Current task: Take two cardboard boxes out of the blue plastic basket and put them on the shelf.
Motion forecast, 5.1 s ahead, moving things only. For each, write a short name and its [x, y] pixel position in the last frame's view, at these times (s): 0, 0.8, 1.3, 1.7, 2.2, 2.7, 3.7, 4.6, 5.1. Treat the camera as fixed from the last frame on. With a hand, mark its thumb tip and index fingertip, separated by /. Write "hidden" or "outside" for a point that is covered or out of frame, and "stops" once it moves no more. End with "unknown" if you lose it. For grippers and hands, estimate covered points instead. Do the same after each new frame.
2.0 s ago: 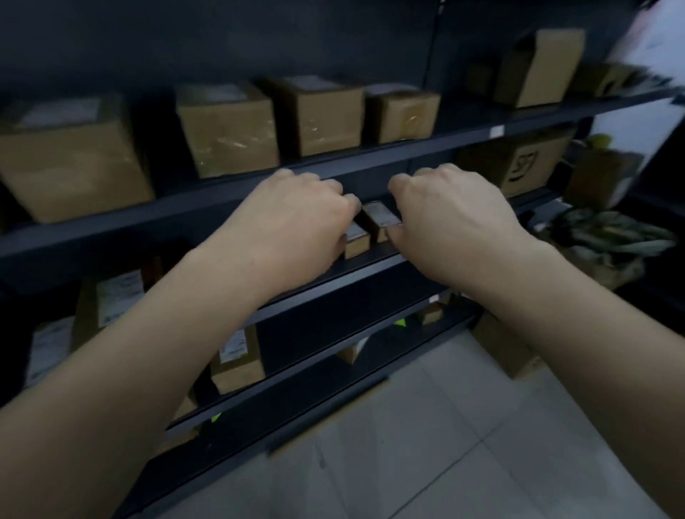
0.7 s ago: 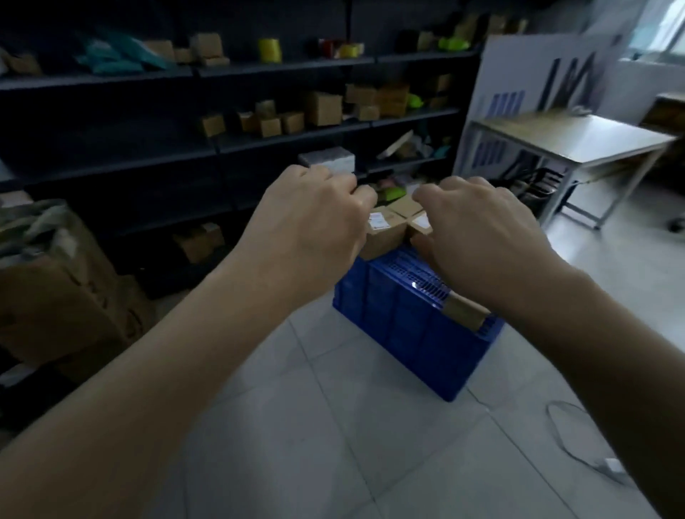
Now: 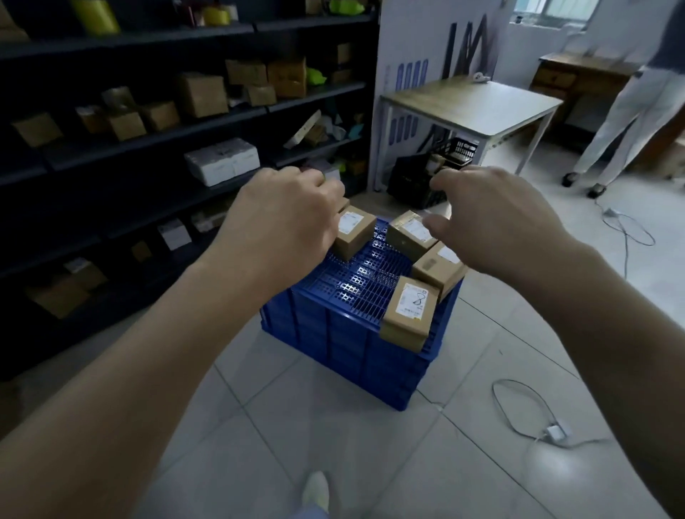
cardboard box with a large handwritten 8 on its label: [409, 314] [409, 314] [409, 314] [409, 314] [413, 315] [408, 316] [423, 273] [497, 253] [495, 273]
left hand: [339, 203]/[335, 181] [342, 121]/[340, 115] [392, 168]/[390, 169] [396, 238]/[397, 238] [392, 274]/[392, 273] [384, 279]/[384, 280] [405, 226]/[401, 230] [439, 255]/[424, 253] [438, 267]/[434, 273]
right hand: [423, 205]/[430, 178] [397, 133]/[399, 131] [434, 190]/[441, 190] [423, 286]/[435, 293] [408, 309]/[417, 312] [404, 308]/[410, 314] [424, 257]/[434, 261] [495, 246]/[512, 251] [495, 264]/[511, 274]

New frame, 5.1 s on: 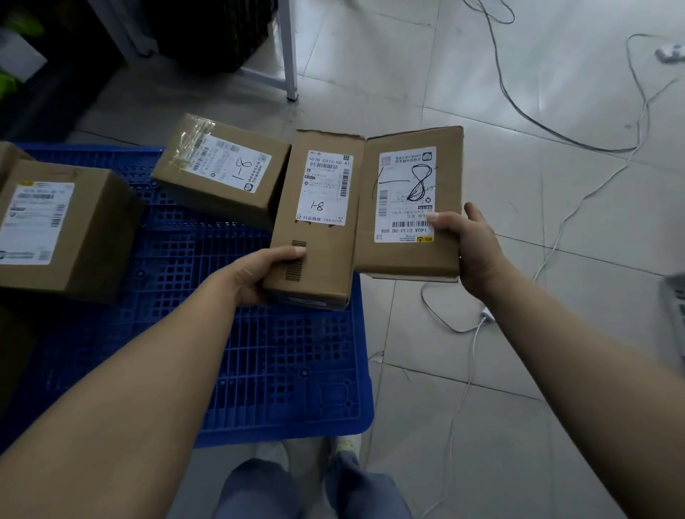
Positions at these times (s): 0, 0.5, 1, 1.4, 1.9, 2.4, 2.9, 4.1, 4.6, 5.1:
cardboard box with a large handwritten 8 on its label: [410, 203] [403, 226] [437, 180] hidden hidden hidden hidden hidden hidden hidden
long narrow cardboard box with a printed barcode: [318, 217] [316, 220] [306, 193] outside hidden hidden hidden hidden hidden hidden
left hand: [306, 255]/[304, 263] [294, 240]/[304, 260] [275, 211]/[300, 229] outside/[114, 71] unknown
right hand: [424, 218]/[445, 205] [421, 235]/[413, 230] [453, 205]/[436, 202] [497, 33]/[449, 59] unknown

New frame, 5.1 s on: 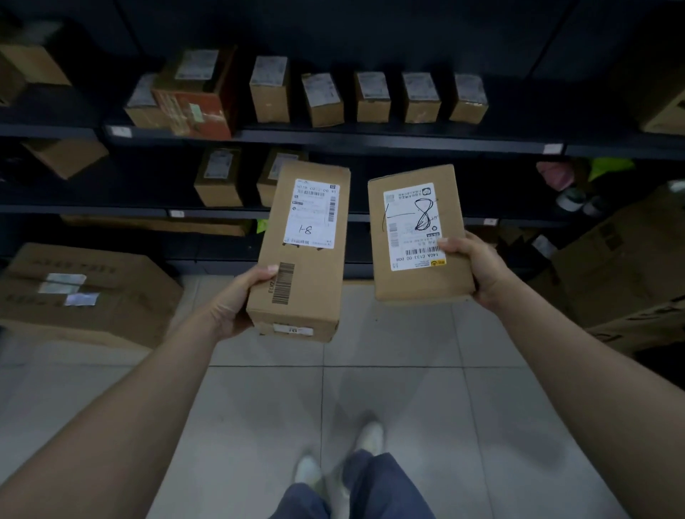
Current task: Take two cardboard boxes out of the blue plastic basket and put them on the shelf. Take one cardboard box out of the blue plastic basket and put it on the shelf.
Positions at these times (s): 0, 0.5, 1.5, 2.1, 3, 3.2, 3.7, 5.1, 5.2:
cardboard box with a large handwritten 8 on its label: [418, 233] [429, 219] [398, 200] [392, 189] [383, 175] [383, 176] [387, 178] [460, 85] [460, 85]
long narrow cardboard box with a printed barcode: [303, 249] [335, 246] [335, 200] [339, 185] [333, 172] [333, 172] [336, 175] [409, 94] [409, 94]
left hand: [284, 273]/[292, 276] [327, 258]/[329, 268] [329, 195]/[328, 204] [334, 187]/[334, 192] [326, 168]/[329, 174] [326, 167]/[329, 173] [329, 169]/[327, 171] outside outside
right hand: [434, 245]/[435, 231] [443, 223]/[443, 214] [404, 196]/[405, 194] [397, 189]/[395, 188] [389, 172]/[384, 172] [390, 170]/[386, 172] [398, 175]/[404, 179] outside outside

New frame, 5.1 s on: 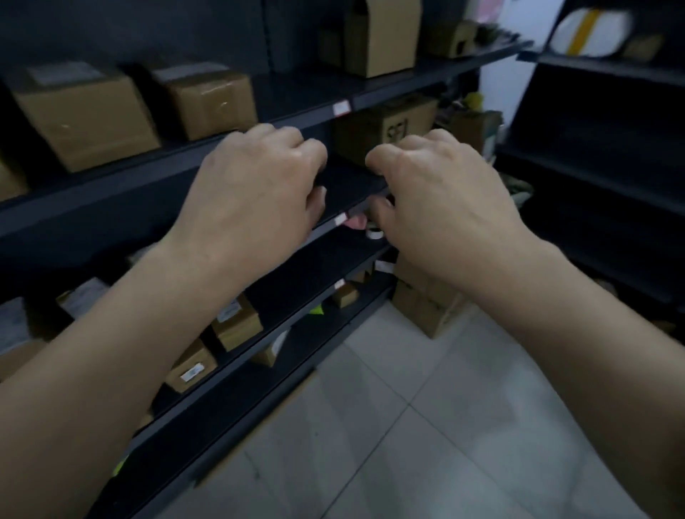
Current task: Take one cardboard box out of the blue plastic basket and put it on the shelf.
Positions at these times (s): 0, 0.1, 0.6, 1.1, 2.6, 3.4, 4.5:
left hand: [328, 179]/[317, 157] [389, 186]/[376, 166] outside outside outside outside outside
right hand: [367, 181]/[364, 152] [433, 185]/[430, 157] outside outside unknown

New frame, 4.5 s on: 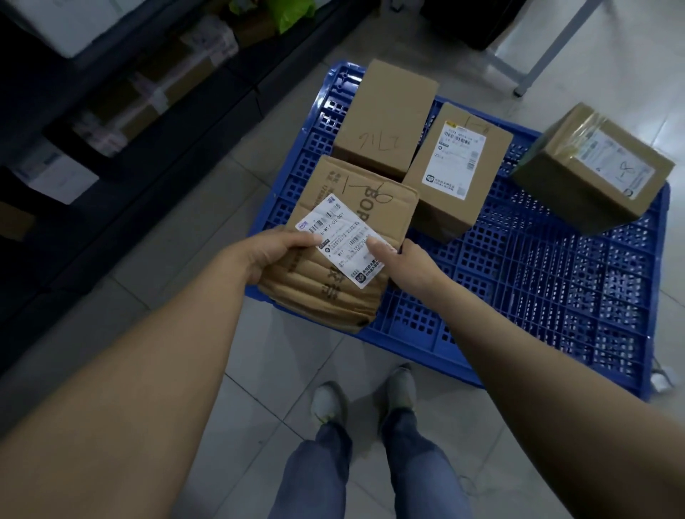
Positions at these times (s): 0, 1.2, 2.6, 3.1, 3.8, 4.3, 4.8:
crumpled cardboard box with BOPP print: [339, 243] [400, 138] [527, 134] [393, 123] [357, 183] [357, 239] [342, 244]
left hand: [326, 242]/[321, 245] [418, 90]/[411, 118] [582, 74]/[518, 99] [390, 68]/[370, 105] [359, 185]/[338, 186] [369, 266]/[362, 250] [360, 265]/[344, 250]
right hand: [370, 239]/[370, 241] [529, 52]/[478, 108] outside/[655, 99] [540, 17]/[497, 83] [483, 128]/[460, 169] [487, 205]/[482, 220] [453, 178]/[451, 203]

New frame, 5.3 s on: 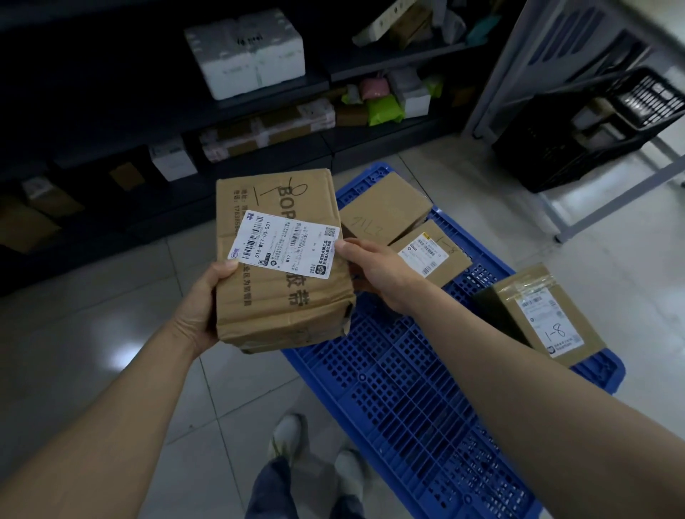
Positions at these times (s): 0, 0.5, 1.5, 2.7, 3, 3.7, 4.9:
crumpled cardboard box with BOPP print: [284, 258] [261, 265] outside hidden hidden hidden hidden
left hand: [248, 268]/[265, 261] [214, 281]/[239, 270] outside unknown
right hand: [329, 241]/[328, 249] [316, 240]/[311, 248] outside unknown

